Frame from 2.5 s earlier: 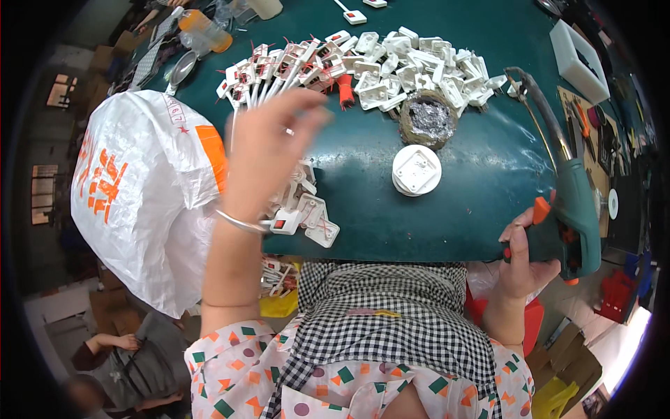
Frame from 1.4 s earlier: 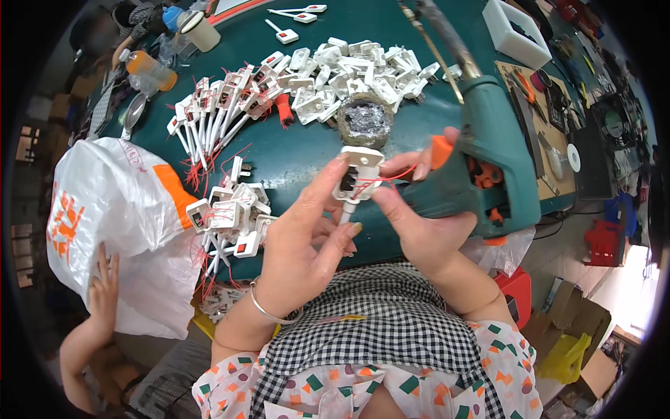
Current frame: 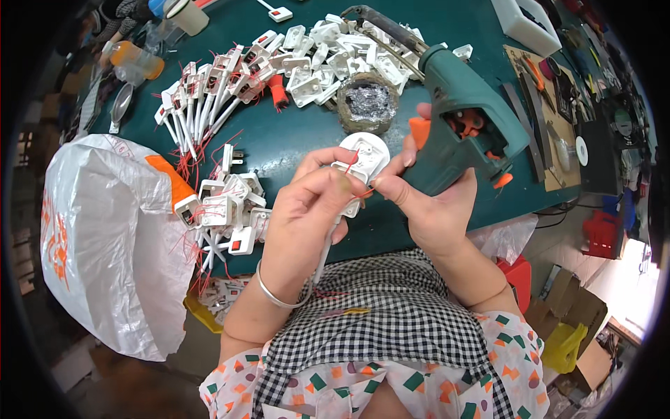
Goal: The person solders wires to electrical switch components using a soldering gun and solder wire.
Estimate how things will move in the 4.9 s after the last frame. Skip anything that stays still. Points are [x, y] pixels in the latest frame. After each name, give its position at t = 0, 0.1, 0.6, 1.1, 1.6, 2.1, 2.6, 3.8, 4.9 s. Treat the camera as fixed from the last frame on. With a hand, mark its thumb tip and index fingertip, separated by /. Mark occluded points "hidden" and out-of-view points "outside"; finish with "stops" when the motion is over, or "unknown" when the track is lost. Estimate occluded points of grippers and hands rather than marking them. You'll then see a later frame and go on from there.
green soldering gun: [452, 89] [446, 88] [506, 120] [502, 217] [481, 231] [470, 227] [484, 225] [494, 215] [520, 204]
white switch housing with red wires: [347, 193] [332, 192] [328, 162] [335, 167] [340, 170] [342, 171] [342, 170] [343, 170] [332, 178]
left hand: [349, 178]/[364, 192] [365, 194]/[362, 194] [340, 158]/[337, 156] [347, 158]/[342, 153] [347, 157]/[342, 152] [349, 157]/[344, 152] [351, 158]/[344, 156] [347, 156]/[340, 153] [358, 160]/[351, 153]
right hand: [375, 183]/[415, 112] [373, 184]/[411, 112] [432, 184]/[473, 130] [465, 267]/[478, 219] [440, 271]/[449, 252] [440, 264]/[454, 229] [448, 266]/[454, 255] [448, 273]/[465, 230] [477, 261]/[492, 211]

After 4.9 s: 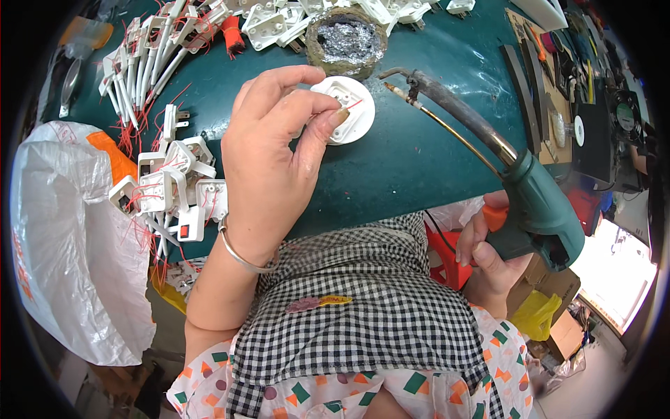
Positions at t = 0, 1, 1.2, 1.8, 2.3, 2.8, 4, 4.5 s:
green soldering gun: [530, 183] [498, 177] [498, 178] [496, 180] [496, 181] [556, 174] [505, 171] [497, 172]
white switch housing with red wires: [298, 136] [311, 127] stops
right hand: [478, 246]/[493, 185] [464, 242]/[491, 184] [460, 250]/[482, 199] [462, 250]/[483, 198] [464, 245]/[481, 204] [504, 241]/[522, 173] [471, 244]/[506, 182] [466, 245]/[491, 186]

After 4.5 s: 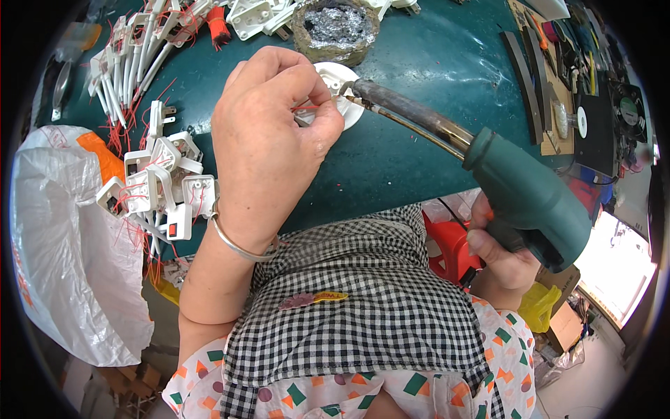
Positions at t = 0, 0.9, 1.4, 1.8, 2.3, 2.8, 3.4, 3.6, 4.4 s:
green soldering gun: [499, 163] [566, 153] [541, 134] [519, 112] [513, 113] [516, 109] [514, 91] [516, 97] [503, 89]
white switch housing with red wires: [304, 115] [302, 116] [299, 118] [303, 122] [290, 94] [268, 48] [141, 163] [144, 149] hidden
white plastic plug base: [335, 93] [335, 93] [335, 93] [335, 93] [335, 93] [368, 50] [165, 155] [173, 148] hidden
bunch of wired switch and plug assemblies: [160, 183] [160, 183] [160, 183] [160, 183] [160, 183] [160, 183] [192, 178] [185, 164] [116, 257]
left hand: [315, 101]/[311, 95] [315, 101]/[311, 98] [314, 104]/[312, 101] [319, 107]/[314, 106] [313, 115]/[310, 94] [271, 112]/[231, 38] [201, 215]/[136, 186] [186, 201]/[141, 168] [152, 284]/[120, 266]
right hand: [466, 240]/[493, 179] [515, 229]/[523, 147] [501, 204]/[501, 134] [493, 172]/[481, 117] [496, 167]/[478, 114] [499, 164]/[483, 111] [499, 143]/[484, 97] [499, 144]/[487, 98] [488, 133]/[475, 89]

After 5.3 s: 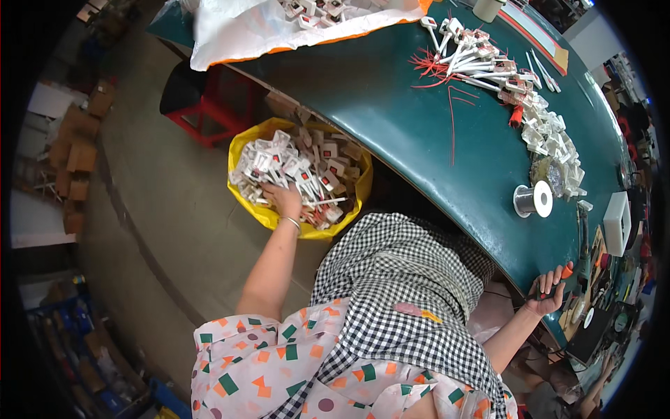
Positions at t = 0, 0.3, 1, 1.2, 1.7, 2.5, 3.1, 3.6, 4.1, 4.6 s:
green soldering gun: [576, 264] [577, 264] [569, 266] [568, 265] [569, 267] [571, 270] [589, 266] [603, 243] [606, 196] [590, 198]
white plastic plug base: hidden hidden hidden [535, 129] [543, 160] [553, 202] stops
white plug base with metal prongs: hidden hidden hidden [522, 138] [525, 172] [529, 156] stops
white switch housing with red wires: hidden hidden hidden hidden hidden hidden [474, 48] [484, 50] [572, 180] [558, 194]
left hand: [292, 182]/[259, 182] [290, 203]/[282, 198] [511, 142]/[520, 132] [515, 143]/[530, 130] [526, 153]/[536, 141] [532, 208]/[545, 186] [472, 75]/[471, 66] [482, 73]/[482, 69] [523, 159]/[529, 152] [533, 207]/[550, 174]
right hand: [564, 282]/[569, 261] [557, 286]/[564, 263] [554, 283]/[558, 256] [551, 288]/[554, 259] unknown

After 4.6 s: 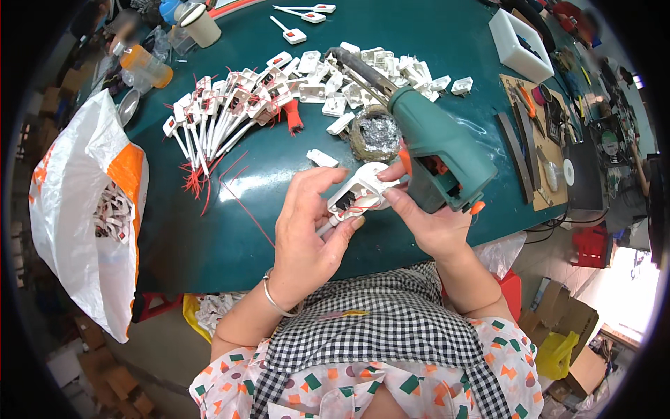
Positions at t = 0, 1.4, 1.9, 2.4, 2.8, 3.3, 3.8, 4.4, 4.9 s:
green soldering gun: [424, 124] [415, 168] [486, 179] [506, 244] [502, 246] [486, 247] [482, 244] stops
white switch housing with red wires: [354, 198] [342, 212] [345, 183] [349, 202] stops
left hand: [355, 218]/[339, 173] [361, 228]/[360, 217] [360, 190]/[356, 188] stops
right hand: [385, 197]/[399, 149] [378, 225]/[389, 179] [433, 225]/[455, 179] [465, 290]/[476, 238] [462, 291]/[470, 250] [454, 283]/[458, 251] [449, 276]/[455, 260] [453, 274]/[460, 259] [449, 273]/[455, 262]

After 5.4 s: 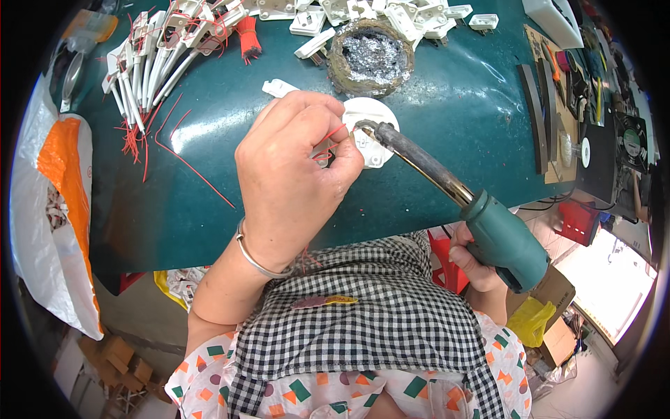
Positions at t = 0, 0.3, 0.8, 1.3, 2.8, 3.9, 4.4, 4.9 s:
green soldering gun: [491, 220] [527, 222] [526, 151] [498, 118] [505, 213] [506, 216] [505, 219] [502, 224]
white switch housing with red wires: [322, 154] [323, 154] [320, 154] [300, 151] [332, 159] [334, 159] stops
left hand: [337, 134]/[335, 136] [337, 134]/[335, 136] [338, 139]/[334, 141] [338, 149]/[324, 139] [355, 139]/[350, 140] [353, 135]/[350, 134] [355, 139]/[353, 141] [355, 139]/[353, 141]
right hand: [447, 252]/[459, 240] [469, 263]/[486, 209] [485, 213]/[488, 158] [462, 174]/[481, 139] [464, 255]/[486, 225] [463, 258]/[483, 229] [462, 262]/[489, 221] [461, 275]/[491, 224]

